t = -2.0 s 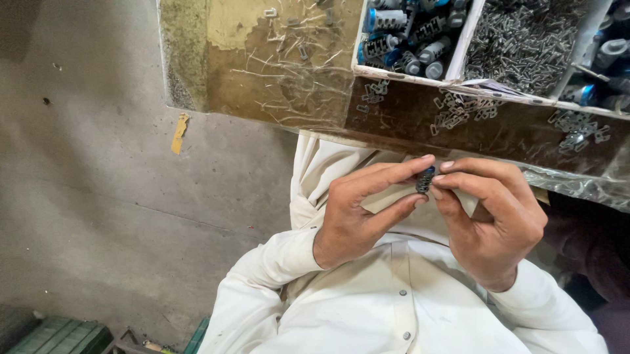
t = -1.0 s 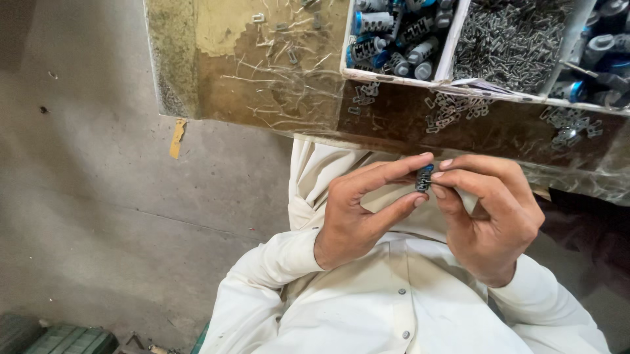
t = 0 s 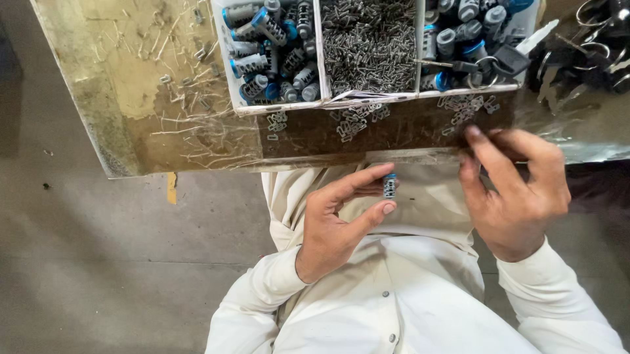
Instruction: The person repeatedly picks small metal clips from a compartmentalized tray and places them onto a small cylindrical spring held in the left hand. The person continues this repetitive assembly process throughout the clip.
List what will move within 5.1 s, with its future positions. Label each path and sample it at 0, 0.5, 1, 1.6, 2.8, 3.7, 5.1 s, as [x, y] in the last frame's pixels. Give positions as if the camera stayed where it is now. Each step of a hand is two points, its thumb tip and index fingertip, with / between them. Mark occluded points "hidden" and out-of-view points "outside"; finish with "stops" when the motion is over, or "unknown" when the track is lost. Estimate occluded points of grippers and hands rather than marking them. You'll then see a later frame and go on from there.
grey lock cylinder with blue cap: [390, 186] [393, 186] [395, 189] [395, 189] [395, 190] [371, 208] [451, 195]
black-headed keys on a ring: [498, 63] [498, 63] [498, 63] [498, 63] [498, 63] [518, 189] [484, 189]
left hand: [392, 209]/[388, 165] [394, 208]/[392, 167] [397, 210]/[394, 166] [394, 212]/[395, 168] [393, 213]/[393, 169] [368, 220]/[368, 197] [377, 187]/[375, 173]
right hand: [474, 153]/[478, 135] [467, 154]/[472, 149] [413, 193]/[421, 186] [402, 193]/[412, 184] [418, 192]/[418, 179] [481, 194]/[477, 157] [484, 180]/[478, 166]

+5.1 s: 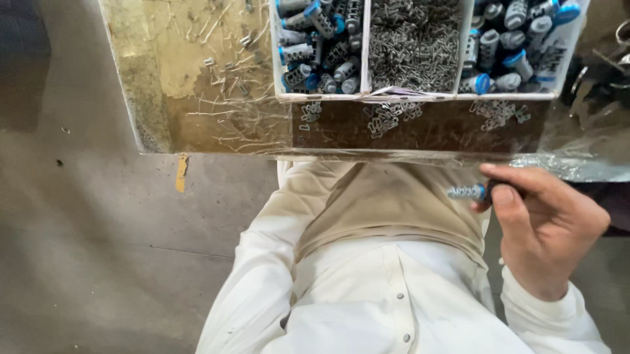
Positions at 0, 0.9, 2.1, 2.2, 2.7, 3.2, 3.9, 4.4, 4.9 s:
grey lock cylinder with blue cap: hidden hidden outside outside outside [416, 14] [420, 13] [420, 10] [416, 3]
left hand: [388, 184]/[387, 170] [387, 217]/[388, 166] [420, 28]/outside [424, 22]/outside [406, 34]/outside [408, 40]/outside [409, 49]/outside [409, 49]/outside [406, 44]/outside
right hand: [501, 180]/[496, 166] [408, 148]/[422, 86] [424, 49]/[430, 22] [437, 38]/[442, 13] [448, 43]/[454, 28] [437, 51]/[450, 39] [433, 60]/[449, 44] [428, 63]/[446, 42] [441, 54]/[455, 48]

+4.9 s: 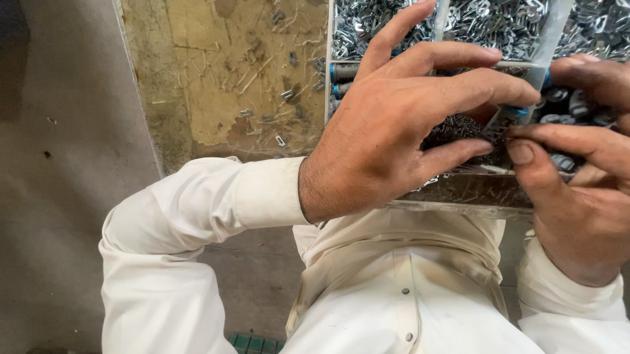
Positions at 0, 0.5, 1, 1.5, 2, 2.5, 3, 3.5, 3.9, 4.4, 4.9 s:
grey lock cylinder with blue cap: [506, 121] [508, 121] [506, 125] [507, 137] [507, 139] [506, 140] [506, 122] [503, 134] [506, 134] [516, 117] [468, 343]
left hand: [480, 150]/[527, 96] [487, 145]/[535, 93] [484, 155]/[532, 101] [485, 162]/[526, 107] [486, 163]/[527, 109] [484, 163]/[527, 111] [482, 148]/[525, 100] [484, 165]/[522, 104] [491, 167]/[526, 107] [488, 140]/[540, 82] outside/[481, 336]
right hand: [506, 145]/[522, 137] [494, 151]/[519, 139] [505, 137]/[527, 127] [520, 144]/[531, 144] [533, 142]/[539, 136] [517, 140]/[533, 144] [489, 156]/[515, 140] [514, 148]/[534, 142] [510, 140]/[528, 142] [519, 127]/[529, 116] outside

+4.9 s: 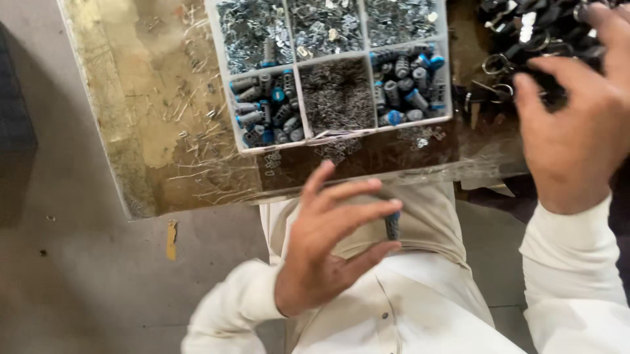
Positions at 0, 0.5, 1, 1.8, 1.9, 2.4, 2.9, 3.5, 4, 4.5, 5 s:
grey lock cylinder with blue cap: [393, 225] [401, 253] [400, 245] [399, 213] [397, 210] [393, 202] [400, 203] [397, 206] [379, 199] [375, 198] [392, 204]
left hand: [397, 250]/[395, 209] [403, 273]/[399, 236] [400, 266]/[399, 229] [400, 231]/[398, 198] [400, 228]/[397, 194] [397, 220]/[392, 187] [400, 221]/[396, 187] [397, 224]/[396, 188] [383, 216]/[375, 182] [378, 216]/[371, 184] [392, 222]/[389, 187]
right hand: [534, 104]/[539, 82] [591, 102]/[608, 85] [463, 119]/[464, 105] [443, 174]/[447, 157] [442, 180]/[439, 164] [433, 178]/[429, 171] [410, 202]/[416, 196] [407, 206]/[411, 196] [401, 179]/[392, 165] [393, 186]/[390, 173] [403, 204]/[410, 195]

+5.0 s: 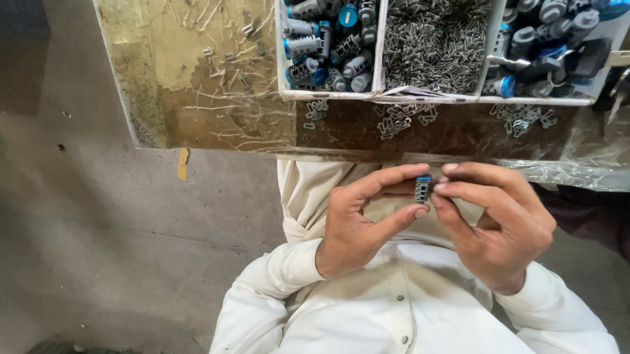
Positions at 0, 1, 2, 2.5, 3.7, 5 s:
grey lock cylinder with blue cap: [422, 189] [430, 191] [424, 190] [428, 188] [323, 172] [403, 187]
left hand: [419, 212]/[420, 167] [429, 214]/[431, 170] [422, 212]/[424, 167] [424, 211]/[428, 165] [331, 192]/[317, 153] [403, 211]/[400, 164]
right hand: [436, 191]/[448, 180] [503, 167]/[517, 157] [445, 194]/[460, 182] [438, 193]/[446, 179] [338, 154]/[321, 128] [421, 195]/[430, 184]

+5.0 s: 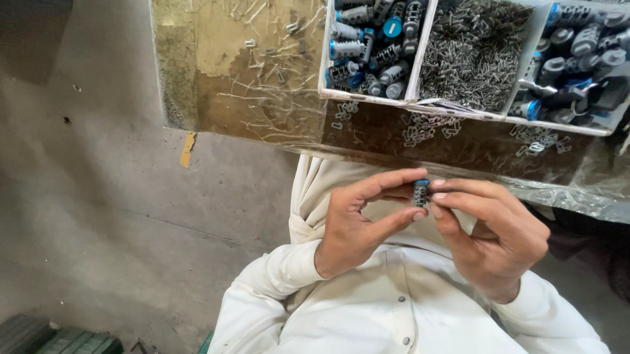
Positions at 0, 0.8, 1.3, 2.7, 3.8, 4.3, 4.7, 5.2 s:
grey lock cylinder with blue cap: [420, 193] [401, 181] [416, 186] [431, 191] stops
left hand: [418, 216]/[420, 169] [402, 205]/[400, 161] [413, 209]/[412, 163] [429, 215]/[432, 169] stops
right hand: [437, 201]/[448, 192] [429, 174]/[422, 153] [440, 188]/[448, 178] [477, 182]/[481, 166] [458, 200]/[472, 190] [440, 204]/[450, 194] [442, 203]/[455, 196] [465, 203]/[467, 187]

